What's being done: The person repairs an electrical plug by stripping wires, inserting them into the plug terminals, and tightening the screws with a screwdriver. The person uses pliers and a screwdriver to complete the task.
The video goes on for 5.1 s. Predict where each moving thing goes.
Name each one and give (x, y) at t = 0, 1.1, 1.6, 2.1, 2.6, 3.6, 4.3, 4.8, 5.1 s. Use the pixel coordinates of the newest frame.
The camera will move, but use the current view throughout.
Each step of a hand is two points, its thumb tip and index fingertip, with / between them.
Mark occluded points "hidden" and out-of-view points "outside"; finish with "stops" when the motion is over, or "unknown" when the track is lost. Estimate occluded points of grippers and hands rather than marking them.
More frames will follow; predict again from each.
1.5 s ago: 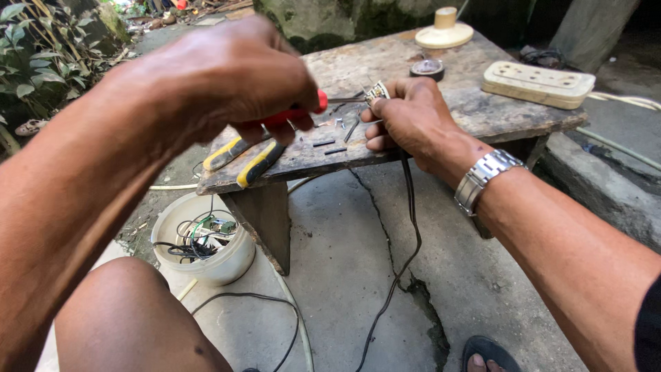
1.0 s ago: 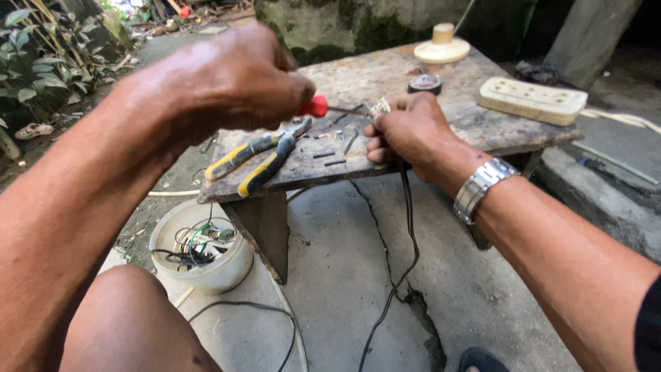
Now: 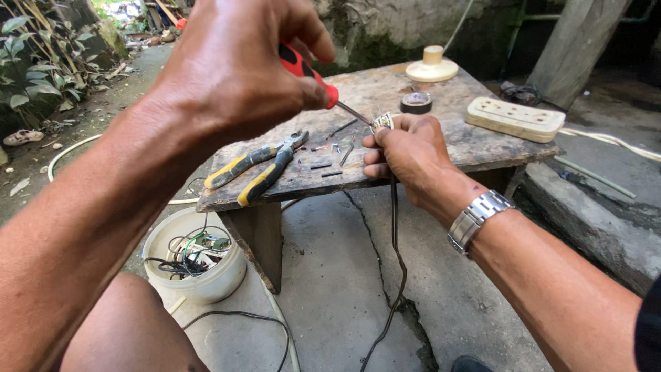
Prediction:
red-handled screwdriver: (322, 91) (343, 72) (324, 102) (342, 116) (330, 125) (315, 135) (316, 134) (322, 130) (331, 132)
white two-pin plug with black cord: (382, 124) (383, 133) (412, 103) (434, 96) (414, 102) (395, 117) (397, 117) (395, 111) (395, 111)
left hand: (333, 96)/(316, 62) outside/(328, 36) (269, 49)/(274, 89) (308, 109)/(307, 100) (309, 120)/(299, 147) (306, 119)/(306, 138) (301, 105)/(305, 136) (320, 121)/(312, 135) (323, 128)/(322, 137)
right hand: (379, 131)/(372, 137) (382, 140)/(373, 142) (412, 120)/(404, 125) (433, 111)/(428, 105) (414, 112)/(410, 108) (395, 123)/(390, 131) (398, 125)/(392, 129) (400, 120)/(394, 130) (402, 121)/(396, 128)

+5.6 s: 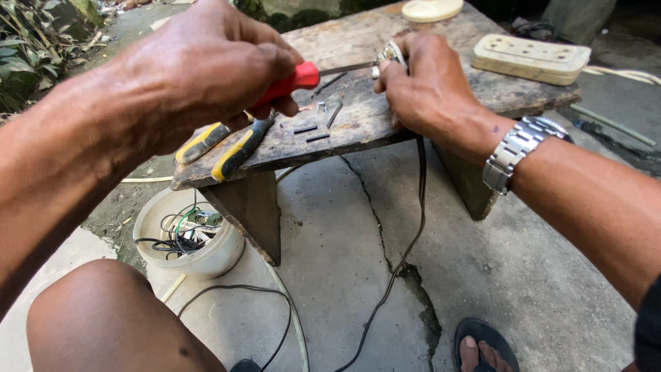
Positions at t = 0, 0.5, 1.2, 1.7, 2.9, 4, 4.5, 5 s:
red-handled screwdriver: (303, 75) (302, 67) (301, 70) (309, 67) (303, 87) (286, 77) (282, 81) (293, 77)
white two-pin plug with black cord: (388, 55) (387, 52) (383, 59) (389, 49) (384, 56) (381, 52) (373, 58) (379, 56)
left hand: (297, 70)/(296, 91) (290, 49)/(295, 73) (291, 51)/(291, 81) (292, 69)/(318, 50) (300, 67)/(298, 90) (282, 46)/(296, 77) (286, 35)/(292, 79) (293, 53)/(295, 68)
right hand: (389, 68)/(385, 77) (390, 59)/(385, 53) (383, 71)/(377, 83) (388, 63)/(380, 67) (394, 73)/(390, 80) (391, 70)/(385, 79) (387, 79)/(383, 87) (386, 71)/(380, 84)

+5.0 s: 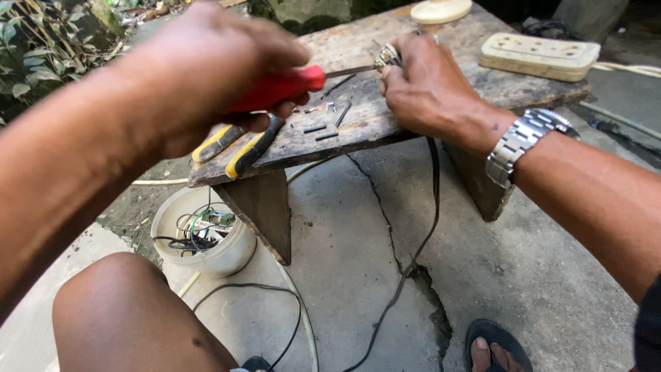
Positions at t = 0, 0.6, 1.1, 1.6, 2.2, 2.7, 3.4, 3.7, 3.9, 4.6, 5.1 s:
red-handled screwdriver: (304, 80) (300, 77) (303, 83) (311, 96) (305, 98) (305, 93) (287, 46) (300, 51) (298, 51) (303, 48) (294, 45)
white two-pin plug with black cord: (387, 58) (384, 55) (381, 51) (376, 65) (374, 68) (372, 59) (349, 56) (350, 56) (347, 56) (346, 59) (341, 45)
left hand: (303, 56)/(306, 70) (299, 51)/(309, 74) (300, 80)/(302, 82) (308, 99)/(313, 105) (292, 99)/(304, 102) (284, 100)/(300, 96) (322, 55)/(309, 78) (331, 61)/(324, 77) (329, 63)/(322, 76) (337, 66)/(326, 78) (325, 60)/(325, 66)
right hand: (394, 72)/(388, 85) (393, 72)/(389, 82) (394, 66)/(392, 75) (389, 81)/(386, 90) (383, 83)/(386, 92) (383, 76)/(381, 88) (351, 62)/(346, 73) (348, 70)/(339, 71) (342, 73)/(334, 71) (346, 72)/(332, 83) (337, 64)/(328, 68)

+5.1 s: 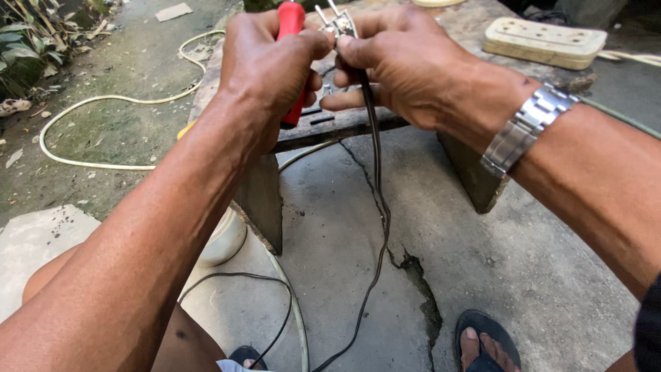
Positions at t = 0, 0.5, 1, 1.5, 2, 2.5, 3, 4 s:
red-handled screwdriver: (290, 23) (289, 23) (297, 27) (296, 28) (295, 30) (301, 46) (289, 54) (286, 53)
white two-pin plug with black cord: (341, 25) (335, 28) (337, 43) (337, 45) (336, 53) (337, 66) (334, 70) (333, 71)
left hand: (323, 40)/(322, 47) (319, 41)/(317, 47) (326, 41)/(312, 47) (321, 49)/(316, 51) (321, 56)/(318, 58) (319, 68)/(315, 74) (321, 73)/(316, 79) (315, 69)/(316, 82)
right hand: (335, 46)/(326, 50) (348, 34)/(347, 33) (349, 34)/(355, 50) (347, 38)/(348, 59) (344, 44)/(347, 61) (346, 58)/(353, 77) stops

